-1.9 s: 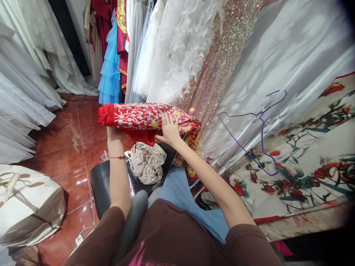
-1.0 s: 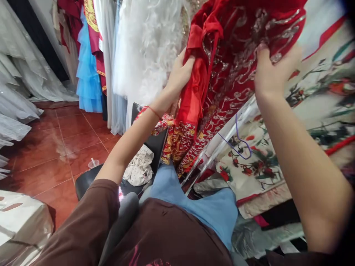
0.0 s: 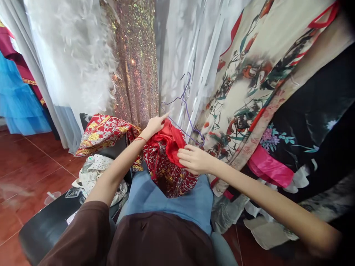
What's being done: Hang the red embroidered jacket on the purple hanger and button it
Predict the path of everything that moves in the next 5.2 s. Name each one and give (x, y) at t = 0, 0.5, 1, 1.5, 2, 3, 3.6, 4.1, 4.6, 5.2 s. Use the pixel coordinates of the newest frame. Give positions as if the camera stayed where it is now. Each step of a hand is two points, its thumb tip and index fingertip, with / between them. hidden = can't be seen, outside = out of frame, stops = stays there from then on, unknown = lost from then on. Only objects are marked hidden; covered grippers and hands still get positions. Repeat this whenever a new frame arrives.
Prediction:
red embroidered skirt: (169, 159) (180, 162) (180, 163) (179, 159) (176, 158) (172, 154) (170, 151) (174, 151) (180, 151) (178, 151)
left hand: (165, 122)/(168, 112) (173, 130)/(173, 128) (173, 131)/(172, 132) (177, 132)/(174, 132) (165, 136)/(160, 124) (141, 117)/(137, 117) (136, 105)/(138, 105) (144, 103)/(142, 100) (154, 105)/(158, 106) (158, 111)/(156, 114)
right hand: (180, 164)/(181, 164) (212, 156)/(208, 155) (216, 146)/(210, 146) (203, 126)/(197, 127) (200, 126)/(197, 121) (198, 129)/(196, 128) (199, 129)/(197, 127) (205, 129)/(203, 126) (214, 127)/(213, 123) (191, 128)/(185, 123)

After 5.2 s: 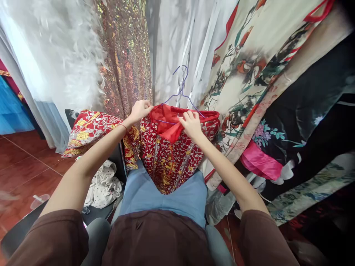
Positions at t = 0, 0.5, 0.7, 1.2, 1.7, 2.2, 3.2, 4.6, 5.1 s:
red embroidered skirt: (173, 148) (172, 146) (173, 147) (170, 146) (172, 144) (176, 141) (177, 139) (171, 142) (172, 141)
left hand: (152, 107)/(150, 110) (151, 100)/(152, 103) (152, 97)/(153, 100) (149, 102)/(154, 107) (158, 107)/(155, 106) (155, 104)/(153, 104) (157, 158)/(156, 156) (156, 153)/(157, 155) (156, 157)/(157, 159)
right hand: (186, 124)/(180, 119) (168, 117)/(166, 112) (161, 117)/(157, 111) (153, 93)/(155, 97) (153, 91)/(156, 89) (157, 149)/(159, 152) (154, 151)/(155, 154) (155, 103)/(158, 106) (155, 105)/(155, 107)

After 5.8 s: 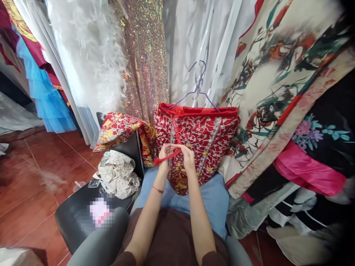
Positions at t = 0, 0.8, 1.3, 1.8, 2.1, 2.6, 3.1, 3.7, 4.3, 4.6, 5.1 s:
red embroidered skirt: (196, 142) (196, 141) (195, 139) (193, 137) (195, 138) (193, 140) (191, 145) stops
left hand: (166, 145)/(172, 146) (175, 148)/(175, 147) (173, 149)/(172, 147) (174, 150)/(171, 148) (174, 150)/(172, 149) (172, 148)/(171, 147) (157, 118)/(159, 120) (174, 112)/(174, 114) (167, 110)/(171, 113) (167, 105)/(170, 105) (177, 123)/(173, 124)
right hand: (180, 148)/(173, 149) (174, 153)/(174, 155) (171, 157)/(171, 162) (183, 146)/(186, 147) (170, 136)/(173, 140) (169, 140)/(166, 136) (199, 118)/(203, 124) (171, 116)/(173, 118) (179, 112)/(177, 116) (177, 117)/(176, 120) (175, 117)/(172, 118)

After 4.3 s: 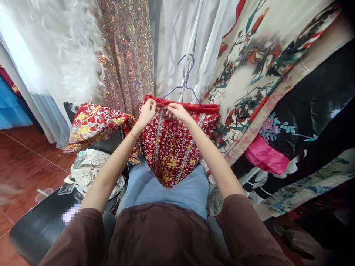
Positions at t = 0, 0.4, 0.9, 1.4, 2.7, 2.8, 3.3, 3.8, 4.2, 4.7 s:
red and gold embroidered jacket: (100, 124) (100, 124) (100, 124) (100, 124) (100, 124) (100, 124) (100, 124) (93, 110) (111, 113) (127, 107)
left hand: (154, 103)/(158, 106) (154, 98)/(157, 98) (165, 117)/(160, 119) (152, 105)/(151, 105) (146, 96)/(147, 97) (146, 98)/(147, 95) (132, 134)/(134, 137) (107, 130)/(105, 131) (119, 110)/(105, 101) (124, 80)/(121, 81)
right hand: (166, 106)/(165, 110) (165, 112)/(164, 114) (162, 111)/(159, 112) (168, 108)/(165, 109) (216, 108)/(214, 108) (214, 108)/(215, 110) (159, 108)/(160, 95) (115, 111)/(117, 108) (128, 117)/(127, 114) (134, 98)/(143, 90)

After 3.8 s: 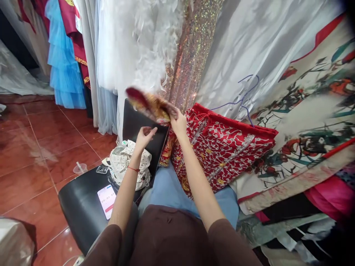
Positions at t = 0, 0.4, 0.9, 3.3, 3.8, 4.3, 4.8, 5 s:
red and gold embroidered jacket: (155, 109) (170, 115) (178, 113) (233, 105) (229, 113) (220, 108) (220, 115) (216, 117)
left hand: (157, 129)/(152, 128) (175, 113)/(163, 103) (180, 88)/(176, 88) (235, 105)/(223, 104) (214, 108)/(214, 105) unknown
right hand: (168, 113)/(168, 111) (176, 121)/(174, 117) (186, 105)/(194, 98) (236, 111)/(229, 120) (241, 120)/(243, 124) (245, 110)/(250, 116) (260, 130)/(258, 128) (260, 131)/(256, 129)

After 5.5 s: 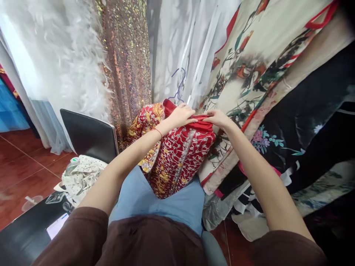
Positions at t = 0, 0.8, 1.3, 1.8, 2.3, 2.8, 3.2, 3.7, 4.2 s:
red and gold embroidered jacket: (153, 126) (162, 125) (159, 117) (175, 135) (171, 136) (172, 134) (175, 137) (172, 139) (173, 139)
left hand: (197, 118)/(192, 117) (185, 115)/(190, 111) (189, 113)/(187, 113) (192, 103)/(194, 99) (152, 123)/(152, 124) (150, 109)/(151, 117) (159, 134)/(158, 134) (159, 112)/(155, 103) (154, 102)/(146, 107)
right hand: (199, 120)/(201, 118) (195, 136)/(195, 132) (197, 135)/(197, 134) (180, 123)/(175, 127) (178, 132)/(180, 134) (195, 97)/(189, 101) (170, 134)/(171, 135) (191, 127)/(202, 119) (201, 117)/(207, 113)

